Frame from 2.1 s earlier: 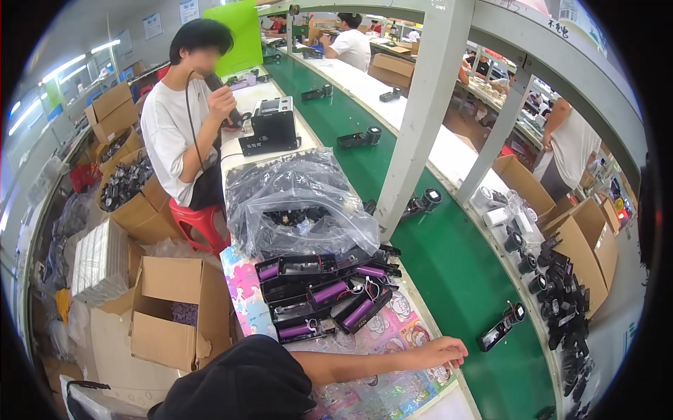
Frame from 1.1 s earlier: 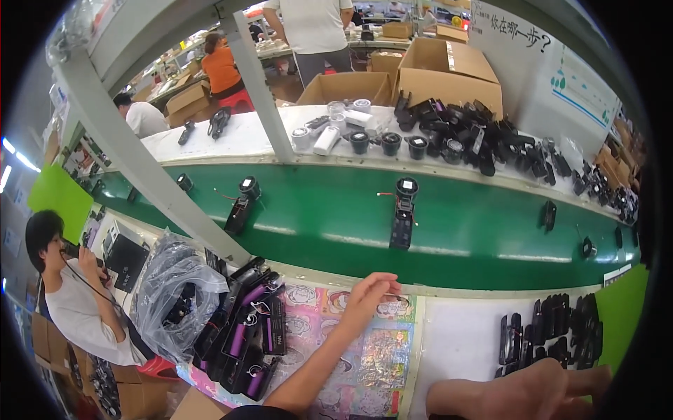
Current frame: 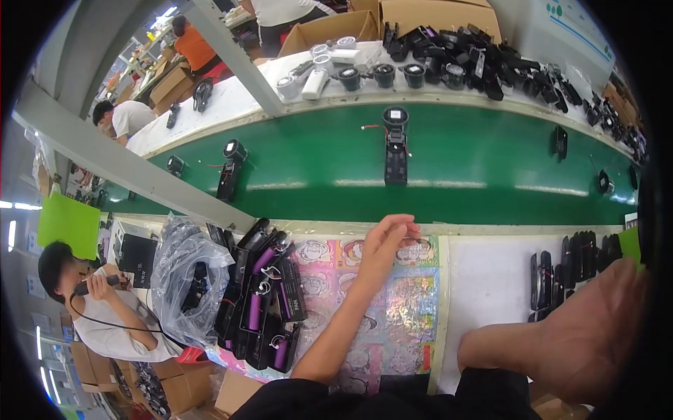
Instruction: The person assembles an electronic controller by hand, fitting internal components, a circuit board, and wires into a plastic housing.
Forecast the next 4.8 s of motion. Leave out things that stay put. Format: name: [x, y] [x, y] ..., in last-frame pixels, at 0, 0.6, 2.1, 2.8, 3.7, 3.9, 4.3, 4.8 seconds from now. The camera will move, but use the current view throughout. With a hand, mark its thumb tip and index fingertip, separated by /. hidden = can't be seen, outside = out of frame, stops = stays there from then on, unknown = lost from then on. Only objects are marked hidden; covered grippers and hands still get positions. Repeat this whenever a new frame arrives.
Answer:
round black fan head: [605, 182] [605, 182] [605, 182] [605, 182] [605, 182] [605, 182] [605, 182] [595, 168]
small black hinge bracket: hidden hidden hidden hidden [343, 197] [429, 156] [493, 124] [623, 197]
left hand: [402, 227]/[412, 218] [399, 231]/[409, 223] [198, 317]/[198, 309] [201, 281]/[195, 281] [324, 227]/[337, 211] [426, 168]/[423, 160] [487, 146]/[487, 129] [590, 160]/[599, 149]

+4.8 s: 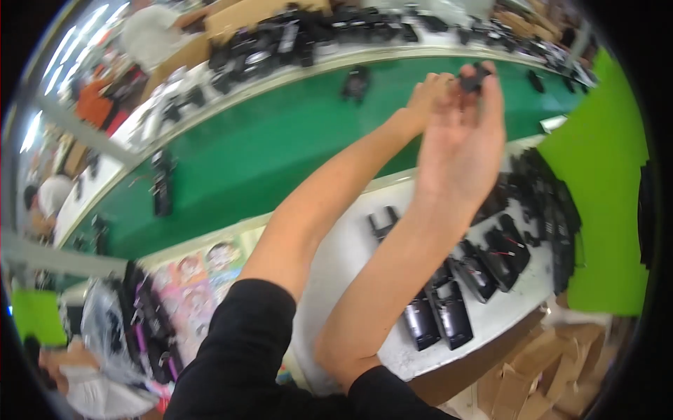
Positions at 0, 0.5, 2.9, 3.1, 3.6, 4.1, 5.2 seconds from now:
round black fan head: [446, 85] [425, 70] [214, 169] [214, 167] [156, 197] [139, 207] [181, 76]
small black hinge bracket: [473, 79] [460, 75] [179, 144] [178, 144] [131, 159] [110, 169] [147, 61]
left hand: [383, 63]/[391, 41] [421, 48]/[409, 48] [165, 140]/[197, 147] [162, 142]/[192, 149] [122, 171]/[142, 156] [102, 183]/[123, 166] [226, 131]/[223, 119]
right hand: [492, 84]/[482, 69] [477, 78]/[468, 63] [173, 135]/[160, 121] [177, 144]/[163, 129] [130, 169]/[128, 145] [115, 172]/[115, 161] [170, 83]/[223, 48]

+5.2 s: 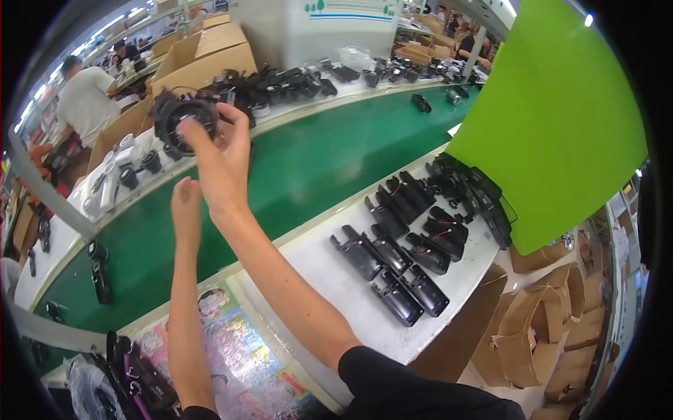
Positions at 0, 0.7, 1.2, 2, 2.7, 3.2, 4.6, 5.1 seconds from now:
round black fan head: [189, 125] [240, 104] [263, 87] [225, 104] [199, 116] [196, 120] [179, 142] [166, 151]
black plastic handle housing: hidden [234, 162] [169, 186] [237, 204] [221, 213] [215, 218] [210, 215] [209, 214]
small black hinge bracket: [162, 106] [199, 88] [226, 78] [238, 141] [192, 167] [185, 171] [179, 182] [170, 180]
left hand: [200, 186]/[192, 177] [243, 166]/[222, 161] [140, 199]/[163, 185] [188, 168]/[228, 167] [186, 186]/[205, 175] [188, 186]/[197, 176] [183, 183]/[193, 163] [186, 179]/[193, 172]
right hand: [188, 127]/[219, 106] [235, 98]/[265, 85] [264, 81]/[268, 79] [244, 81]/[226, 88] [202, 100]/[198, 100] [193, 110]/[193, 98] [164, 140]/[168, 96] [149, 157]/[160, 98]

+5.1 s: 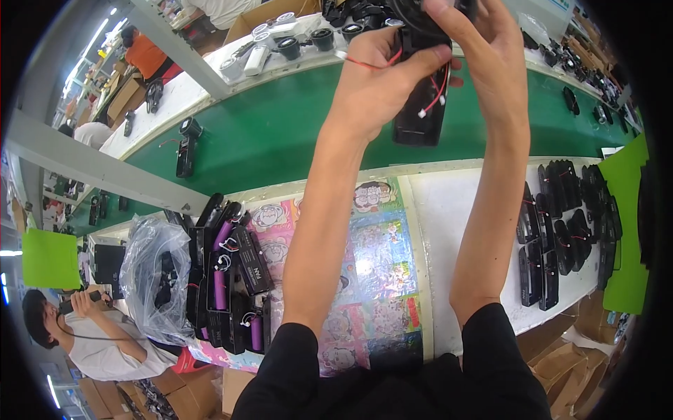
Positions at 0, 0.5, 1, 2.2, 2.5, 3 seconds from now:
round black fan head: [433, 13] [385, 2] outside [346, 42] [332, 65] [354, 62]
black plastic handle housing: [422, 103] [331, 67] [366, 78] [372, 101] [362, 110] [371, 105]
small black hinge bracket: [425, 43] [295, 23] [348, 27] [357, 68] [343, 85] [360, 81]
left hand: [444, 52]/[445, 51] [321, 10]/[330, 10] [368, 24]/[374, 15] [368, 64]/[375, 65] [354, 81]/[360, 83] [358, 84]/[362, 88]
right hand: [430, 5]/outside [348, 79]/[384, 61] [424, 5]/[432, 2] [392, 48]/[403, 23] [371, 104]/[378, 106] [376, 103]/[377, 106]

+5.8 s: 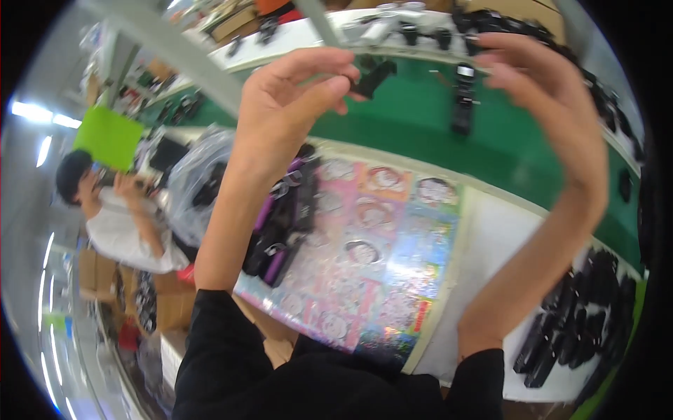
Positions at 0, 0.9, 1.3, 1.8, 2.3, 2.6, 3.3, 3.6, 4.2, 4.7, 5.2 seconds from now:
small black hinge bracket: [373, 79] [493, 52] [494, 53] [495, 59] [485, 48] [489, 40] [487, 46] [487, 45] [499, 51] [491, 43] [487, 28]
left hand: [338, 83]/[347, 56] [470, 42]/[470, 36] [470, 39]/[479, 39] [478, 39]/[482, 28] [471, 22]/[479, 44] [471, 27]/[479, 45] [475, 28]/[482, 41] [476, 30]/[480, 48] [492, 38]/[495, 29] [477, 29]/[484, 38] [471, 21]/[478, 50]
right hand: [496, 70]/[478, 43] [506, 68]/[510, 48] [503, 50]/[501, 43] [502, 41]/[495, 43] [497, 51]/[509, 10] [491, 64]/[502, 18] [508, 46]/[507, 29] [491, 60]/[490, 33] [508, 45]/[509, 34] [499, 57]/[496, 20] [495, 49]/[498, 16]

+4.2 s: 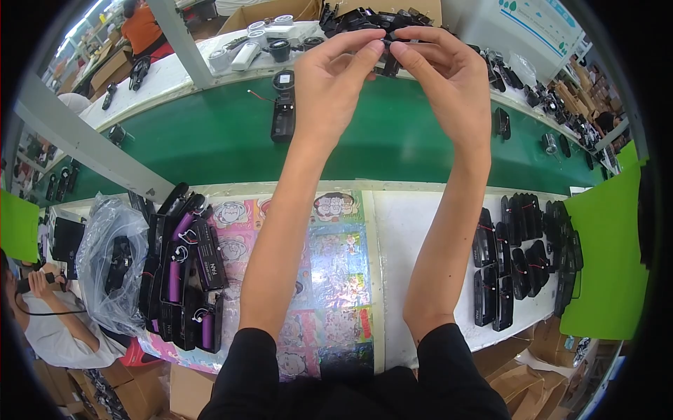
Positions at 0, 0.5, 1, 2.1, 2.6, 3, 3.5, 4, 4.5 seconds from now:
small black hinge bracket: [387, 57] [379, 49] [375, 35] [379, 40] [388, 44] [384, 39] [379, 36] [373, 28] [378, 35]
left hand: [380, 44]/[383, 33] [363, 38]/[368, 44] [358, 31]/[363, 60] [361, 35]/[364, 55] [376, 39]/[374, 60] [370, 43]/[367, 46] unknown
right hand: [398, 49]/[399, 36] [389, 64]/[387, 26] [385, 56]/[389, 20] [394, 52]/[399, 27] [402, 50]/[410, 27] [403, 49]/[407, 32] [402, 50]/[403, 33] [401, 45]/[401, 31] [405, 43]/[404, 31]

